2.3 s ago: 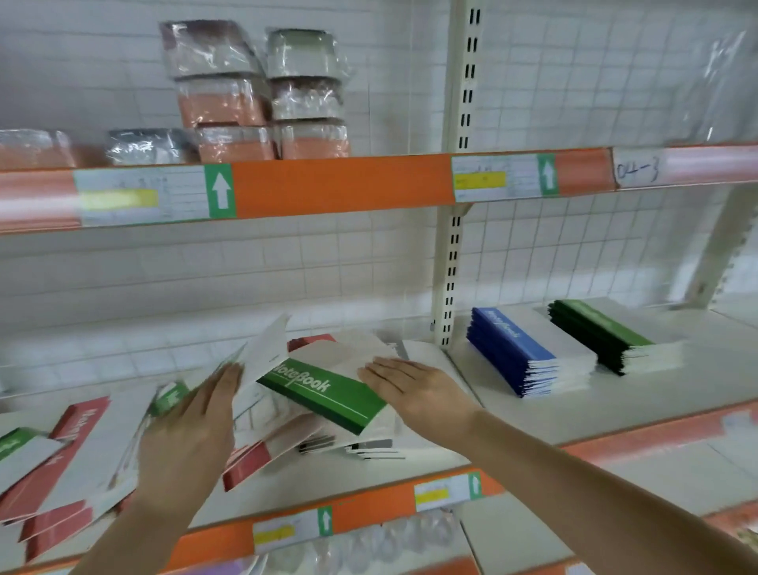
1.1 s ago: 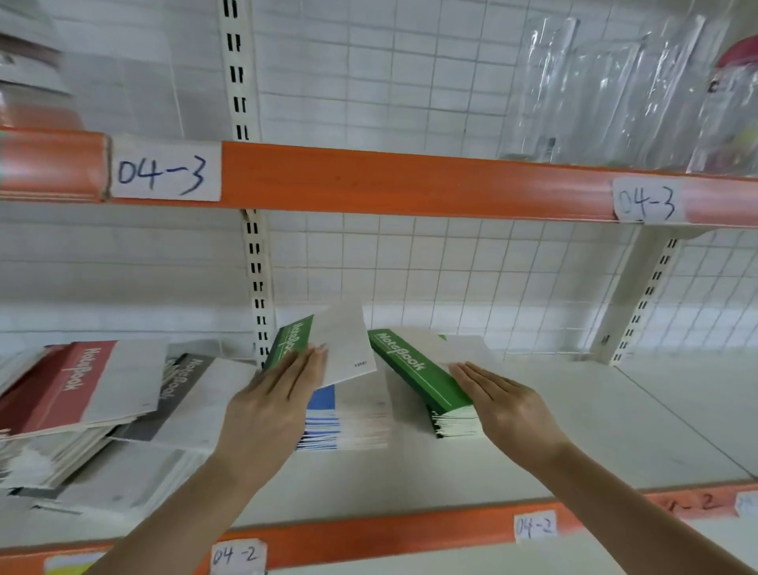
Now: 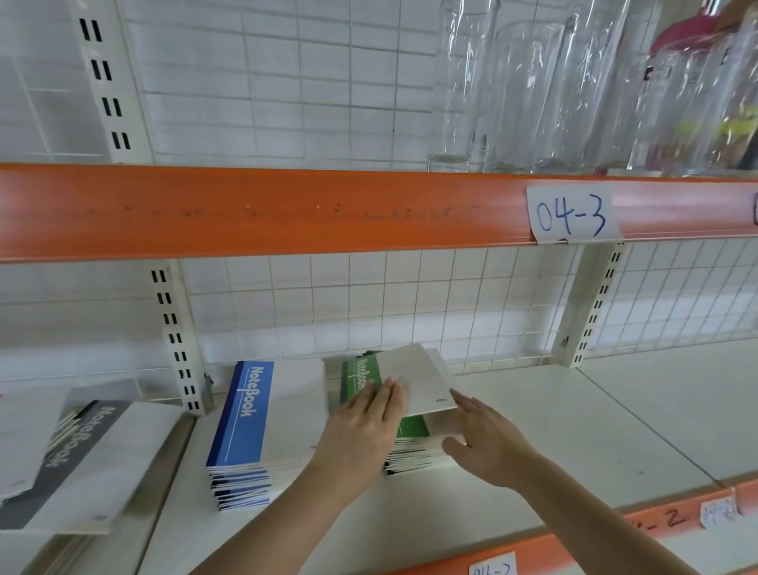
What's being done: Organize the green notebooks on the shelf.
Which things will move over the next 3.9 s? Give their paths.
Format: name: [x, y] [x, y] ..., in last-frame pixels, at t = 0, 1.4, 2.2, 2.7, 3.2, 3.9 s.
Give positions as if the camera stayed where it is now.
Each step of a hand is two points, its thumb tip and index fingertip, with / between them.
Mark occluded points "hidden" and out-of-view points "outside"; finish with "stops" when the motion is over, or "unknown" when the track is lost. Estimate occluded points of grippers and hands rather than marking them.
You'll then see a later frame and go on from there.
left hand: [369, 442]/[390, 393] [206, 483]/[191, 495] outside outside outside outside
right hand: [438, 432]/[430, 392] [379, 462]/[360, 426] [58, 526]/[27, 468] outside outside outside

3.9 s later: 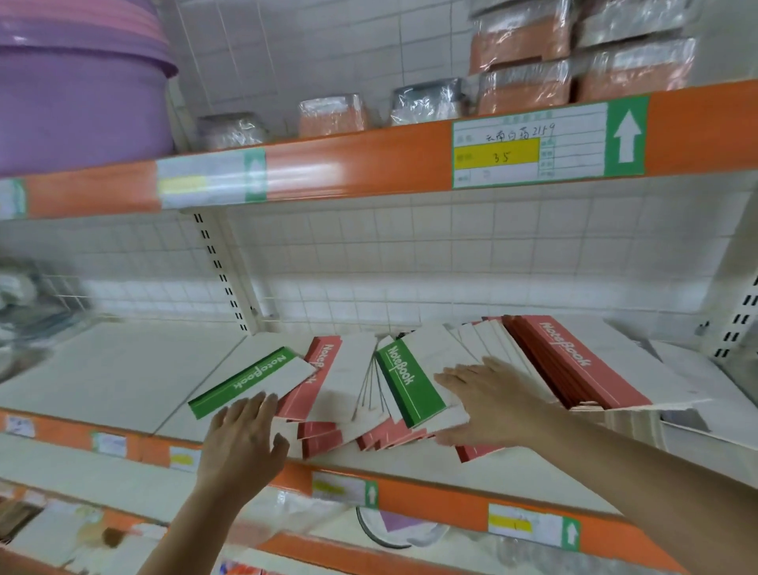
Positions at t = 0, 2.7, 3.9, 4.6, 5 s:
green and white notebook: [426, 372] outside outside hidden hidden
green and white notebook: [252, 384] outside outside outside outside
left hand: [271, 470]/[264, 423] outside outside outside outside
right hand: [432, 439]/[433, 369] outside outside outside outside

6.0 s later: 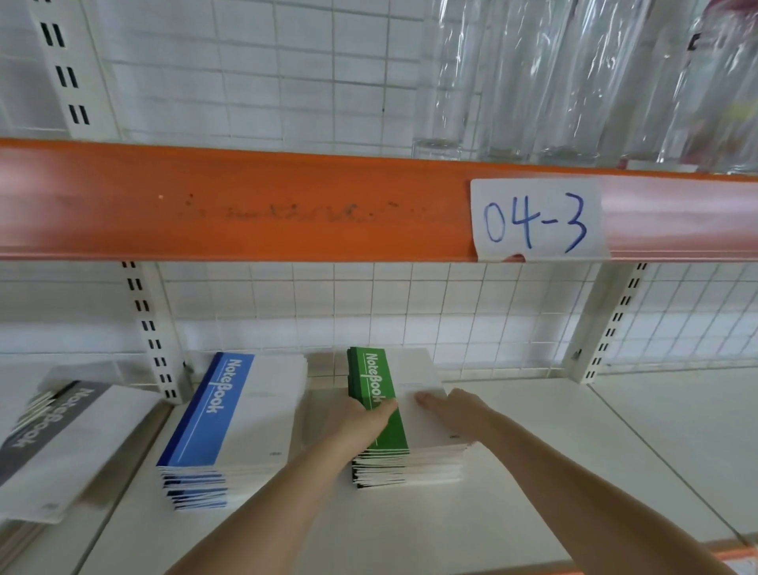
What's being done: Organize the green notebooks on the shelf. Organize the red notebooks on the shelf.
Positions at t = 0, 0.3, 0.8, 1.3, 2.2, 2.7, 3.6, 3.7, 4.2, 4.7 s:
red and white notebook: hidden hidden hidden hidden [464, 411] [433, 406] [381, 397] hidden hidden hidden
red and white notebook: hidden hidden hidden hidden [416, 377] [362, 387] [263, 407] hidden hidden hidden
left hand: [401, 392]/[386, 416] [392, 415]/[381, 434] [375, 371]/[372, 393] [381, 376]/[381, 396] [391, 407]/[377, 412] [403, 479]/[380, 429] [382, 492]/[375, 441] [384, 493]/[374, 439] [365, 469]/[348, 415] [138, 493]/[146, 427]
right hand: [417, 392]/[443, 409] [428, 404]/[448, 430] [422, 376]/[434, 376] [417, 378]/[428, 388] [427, 412]/[445, 398] [433, 488]/[448, 434] [451, 488]/[452, 439] [451, 488]/[454, 438] [446, 458]/[444, 376] [229, 476]/[271, 417]

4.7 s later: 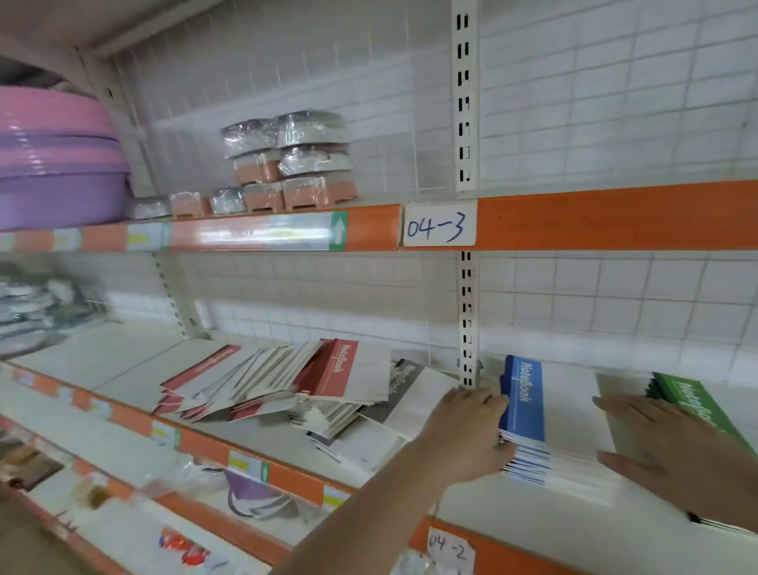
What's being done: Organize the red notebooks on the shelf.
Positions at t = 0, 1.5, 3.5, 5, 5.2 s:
left hand: [510, 437]/[500, 392] [264, 395]/[275, 366] [731, 458]/[725, 436] outside outside
right hand: [598, 443]/[597, 413] [329, 398]/[331, 385] outside outside outside

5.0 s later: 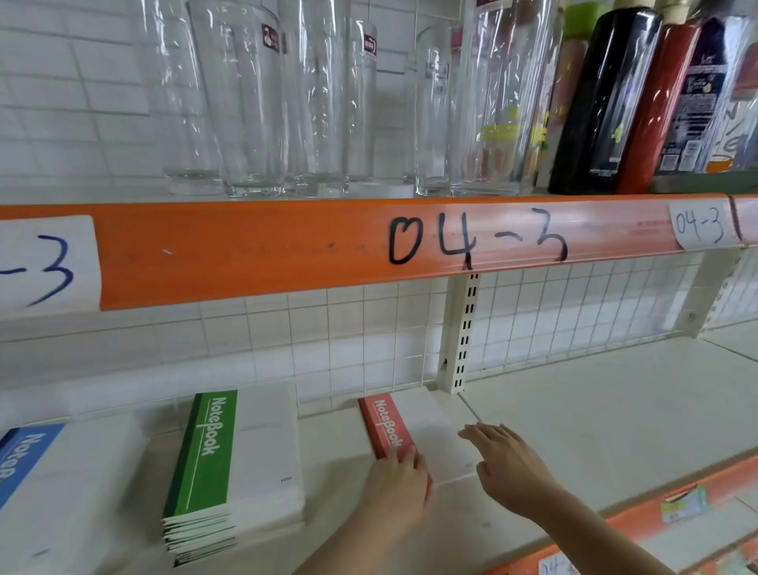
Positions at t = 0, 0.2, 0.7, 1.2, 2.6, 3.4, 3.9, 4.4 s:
left hand: [424, 494]/[403, 496] [416, 511]/[399, 498] [106, 533]/[90, 560] outside outside outside unknown
right hand: [481, 452]/[454, 419] [468, 449]/[445, 414] [334, 483]/[303, 437] [33, 571]/[11, 502] outside outside unknown

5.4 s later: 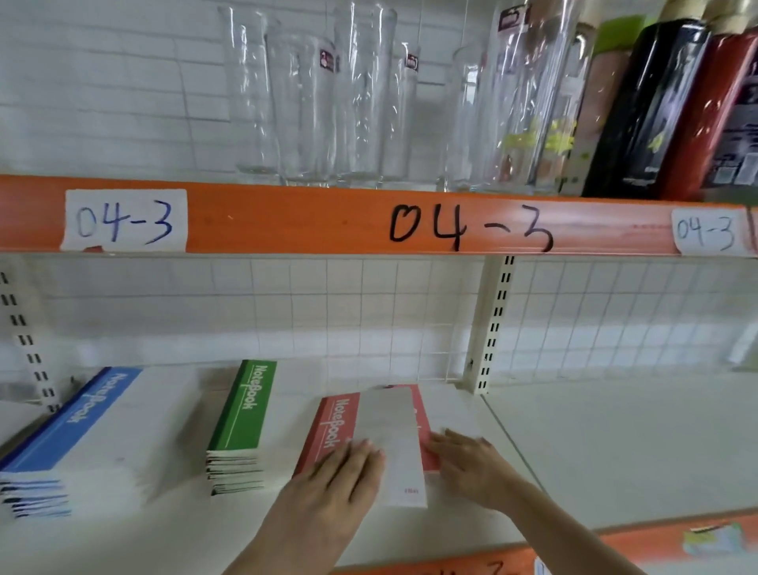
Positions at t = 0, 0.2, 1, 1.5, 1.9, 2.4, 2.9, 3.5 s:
red and white notebook: [438, 421] [419, 387] hidden hidden hidden hidden hidden hidden
red and white notebook: [367, 442] [418, 432] [422, 407] stops
left hand: [353, 468]/[372, 449] [407, 481]/[426, 446] [454, 465]/[435, 450] [311, 448]/[311, 443] [123, 474]/[137, 465] outside outside outside
right hand: [436, 457]/[420, 439] [475, 448]/[446, 434] [499, 436]/[472, 417] [414, 424]/[392, 386] [314, 468]/[300, 402] [94, 479]/[111, 417] outside outside

